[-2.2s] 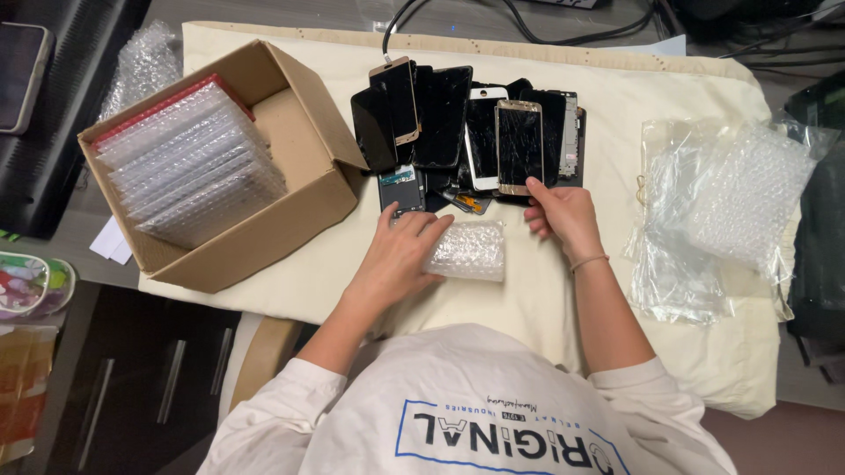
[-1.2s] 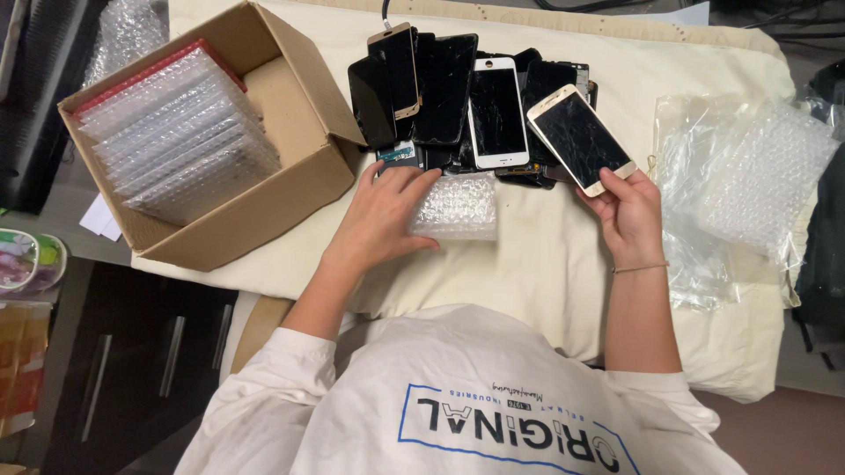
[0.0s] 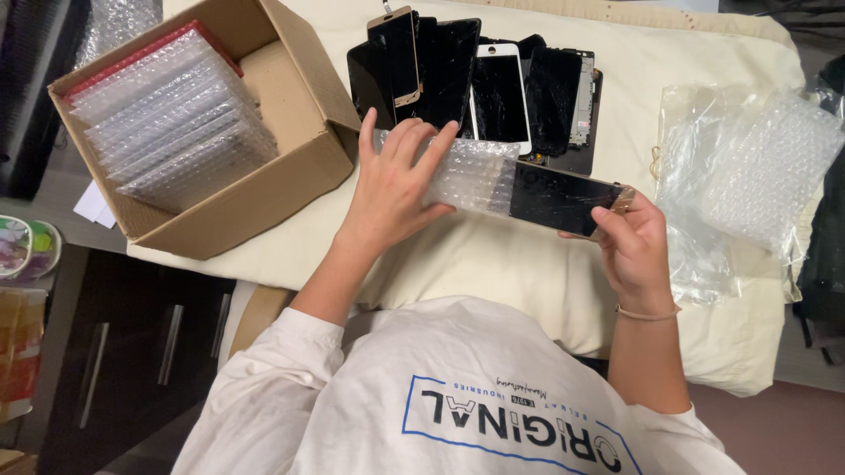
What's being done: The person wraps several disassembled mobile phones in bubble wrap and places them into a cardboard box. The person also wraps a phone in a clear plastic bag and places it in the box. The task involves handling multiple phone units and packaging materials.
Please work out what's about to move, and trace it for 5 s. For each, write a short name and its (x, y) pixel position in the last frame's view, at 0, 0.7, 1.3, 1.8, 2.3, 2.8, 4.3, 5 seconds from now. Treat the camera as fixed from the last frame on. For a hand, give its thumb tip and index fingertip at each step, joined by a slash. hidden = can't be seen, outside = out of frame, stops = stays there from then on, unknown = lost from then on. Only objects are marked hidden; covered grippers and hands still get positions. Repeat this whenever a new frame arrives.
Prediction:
gold-framed cracked phone screen: (560, 199) (542, 210) (511, 202) (530, 206) (538, 218) (520, 209) (473, 204) (175, 163)
clear bubble wrap pouch: (453, 173) (457, 184) (480, 196) (502, 198) (517, 206) (525, 206) (473, 204) (172, 161)
left hand: (446, 212)/(456, 125) (468, 226)/(365, 158) (412, 190)/(404, 192) (443, 201)/(442, 186) (452, 202)/(461, 177) (460, 202)/(473, 175) (414, 194)/(419, 187) (112, 195)/(91, 203)
right hand: (593, 208)/(596, 195) (564, 212)/(565, 221) (560, 234)/(560, 191) (585, 222)/(598, 194) (598, 230)/(606, 211) (574, 232)/(590, 214) (528, 217)/(529, 207) (229, 127)/(237, 131)

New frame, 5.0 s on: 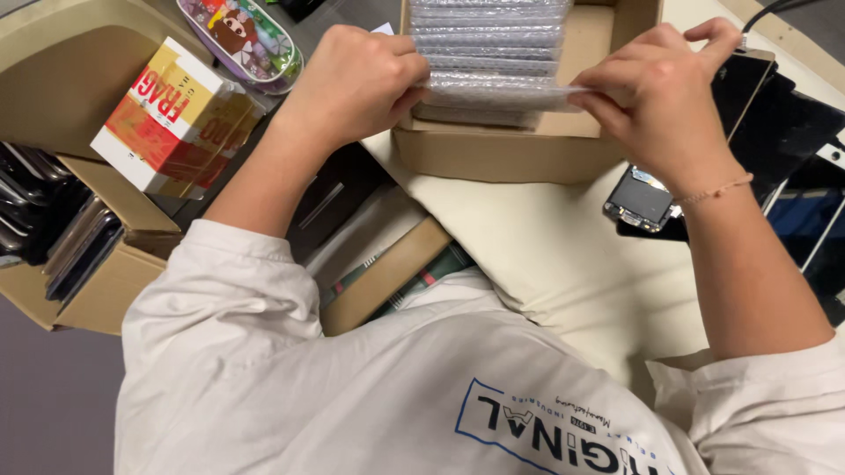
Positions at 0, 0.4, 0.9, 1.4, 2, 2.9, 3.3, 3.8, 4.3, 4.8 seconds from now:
clear bubble wrap pouch: (496, 92) (482, 101) (484, 97) (481, 103) (483, 97) (491, 104) stops
clear bubble wrap pouch: outside outside outside outside outside outside outside outside outside (766, 316)
left hand: (418, 88)/(401, 85) (414, 94)/(403, 91) (403, 84)/(411, 95) (395, 83)/(402, 85) (410, 78)/(404, 65) (721, 369)/(729, 370) (715, 376)/(715, 377) (720, 367)/(720, 367) (734, 358)/(736, 358) outside
right hand: (569, 93)/(577, 102) (534, 109)/(547, 106) (539, 87)/(548, 96) (531, 91)/(543, 84) (541, 85)/(557, 80) (739, 377)/(742, 376) outside outside outside (837, 409)/outside

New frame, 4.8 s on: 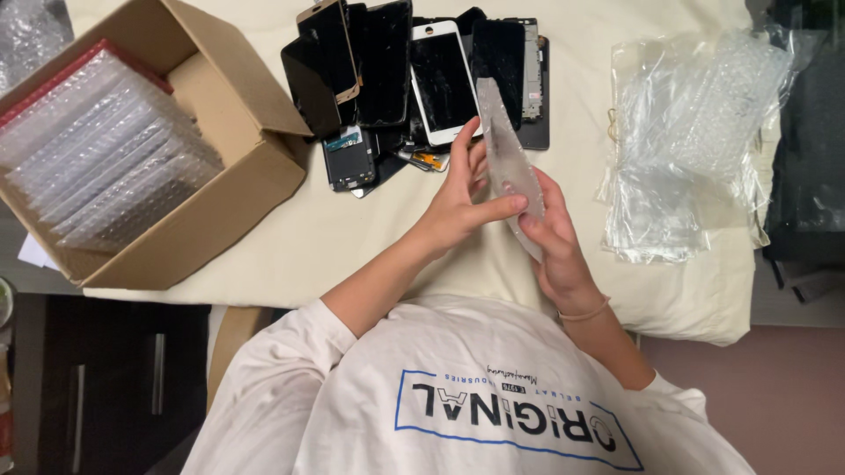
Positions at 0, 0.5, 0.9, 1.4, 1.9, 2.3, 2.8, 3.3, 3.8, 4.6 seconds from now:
white-framed cracked phone screen: (444, 82) (444, 82) (444, 82) (444, 82) (444, 82) (444, 82) (445, 76) (489, 77) (510, 90) (490, 161)
clear bubble wrap pouch: (510, 165) (463, 189) (453, 212) (448, 215) (432, 212) (391, 205) (338, 214) (315, 222) (365, 222) (407, 163)
left hand: (532, 205)/(480, 118) (476, 231)/(432, 150) (446, 249)/(421, 193) (445, 256)/(419, 215) (417, 242)/(403, 213) (383, 229)/(367, 211) (330, 240)/(317, 224) (306, 244)/(294, 231) (358, 245)/(343, 227) (436, 198)/(392, 183)
right hand: (524, 216)/(530, 169) (479, 215)/(468, 220) (446, 245)/(458, 222) (450, 247)/(463, 229) (465, 225)/(470, 223) (457, 115)/(478, 101) (434, 116)/(479, 92) (472, 88)/(505, 81) (529, 113)/(526, 109) (482, 215)/(504, 192)

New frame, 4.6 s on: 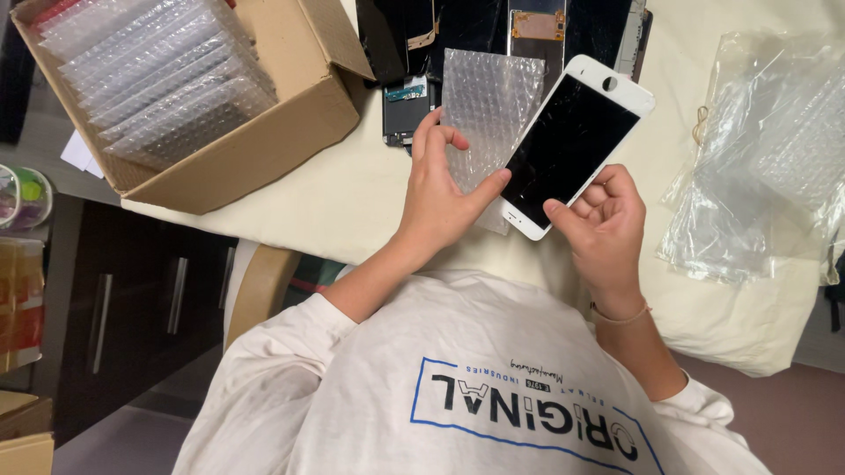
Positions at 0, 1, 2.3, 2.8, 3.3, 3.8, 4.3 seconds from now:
white-framed cracked phone screen: (570, 145) (533, 148) (499, 153) (519, 163) (437, 167) (127, 126) (195, 132)
clear bubble wrap pouch: (486, 132) (511, 134) (505, 143) (524, 162) (448, 162) (148, 118) (204, 129)
left hand: (510, 176)/(464, 151) (526, 190)/(479, 146) (459, 159)/(475, 153) (446, 158)/(444, 155) (359, 173)/(358, 170) (63, 160)/(61, 150) (134, 155)/(140, 159)
right hand: (548, 202)/(577, 181) (526, 203)/(541, 183) (577, 173)/(635, 106) (593, 164)/(597, 157) (534, 144)/(535, 140) (219, 65)/(213, 61) (253, 96)/(260, 92)

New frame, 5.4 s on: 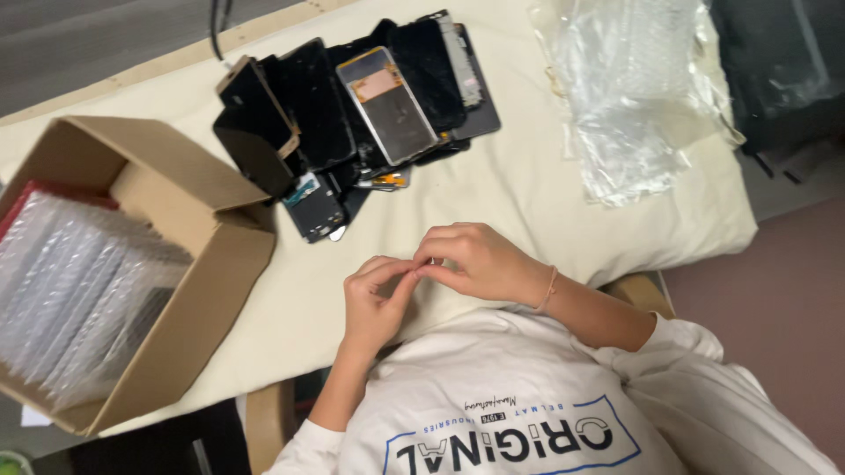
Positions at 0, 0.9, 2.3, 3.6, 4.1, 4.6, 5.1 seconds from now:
gray phone screen with orange flex cable: (387, 104) (387, 104) (387, 104) (387, 104) (381, 99) (391, 95) (440, 117)
bubble wrap pouch with black writing: (640, 55) (640, 55) (410, 186) (398, 217) (374, 230) (372, 224) (374, 208)
left hand: (421, 270)/(421, 268) (464, 230)/(468, 231) (430, 234)/(367, 187) (387, 255)/(339, 217) (381, 256)/(316, 231) (369, 245)/(306, 227) (382, 225)/(312, 213)
right hand: (421, 270)/(420, 270) (614, 53)/(703, 29) (431, 248)/(422, 187) (427, 237)/(414, 220) (370, 139)/(402, 114) (379, 116)/(397, 98) (453, 136)/(444, 114)

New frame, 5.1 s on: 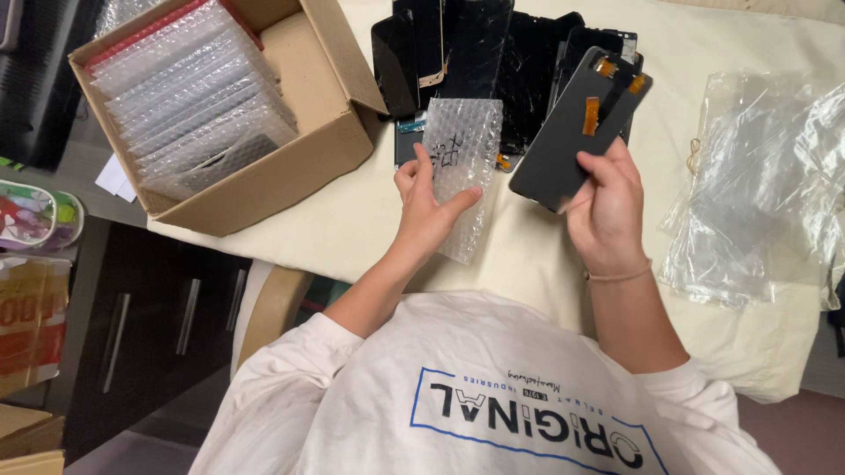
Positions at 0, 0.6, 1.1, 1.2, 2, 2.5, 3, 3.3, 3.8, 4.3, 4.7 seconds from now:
gray phone screen with orange flex cable: (580, 129) (541, 167) (516, 175) (515, 176) (498, 161) (495, 168) (415, 183) (282, 163) (168, 173) (184, 179) hidden
bubble wrap pouch with black writing: (459, 175) (466, 157) (467, 147) (467, 147) (496, 151) (510, 154) (430, 162) (306, 138) (191, 162) (187, 173) (223, 156)
left hand: (478, 192)/(418, 149) (496, 186)/(417, 137) (502, 183)/(417, 127) (503, 184)/(418, 126) (514, 200)/(439, 124) (506, 200)/(450, 128) (416, 190)/(406, 164) (291, 196)/(243, 167) (141, 177)/(162, 180) (138, 157)/(150, 159) (164, 188)/(160, 194)
right hand: (585, 152)/(589, 129) (531, 190)/(551, 160) (521, 191)/(524, 168) (521, 192)/(522, 171) (503, 198)/(502, 175) (502, 201)/(506, 194) (472, 173)/(492, 131) (351, 154)/(342, 140) (240, 150)/(225, 146) (248, 145)/(257, 153) (287, 134)/(293, 128)

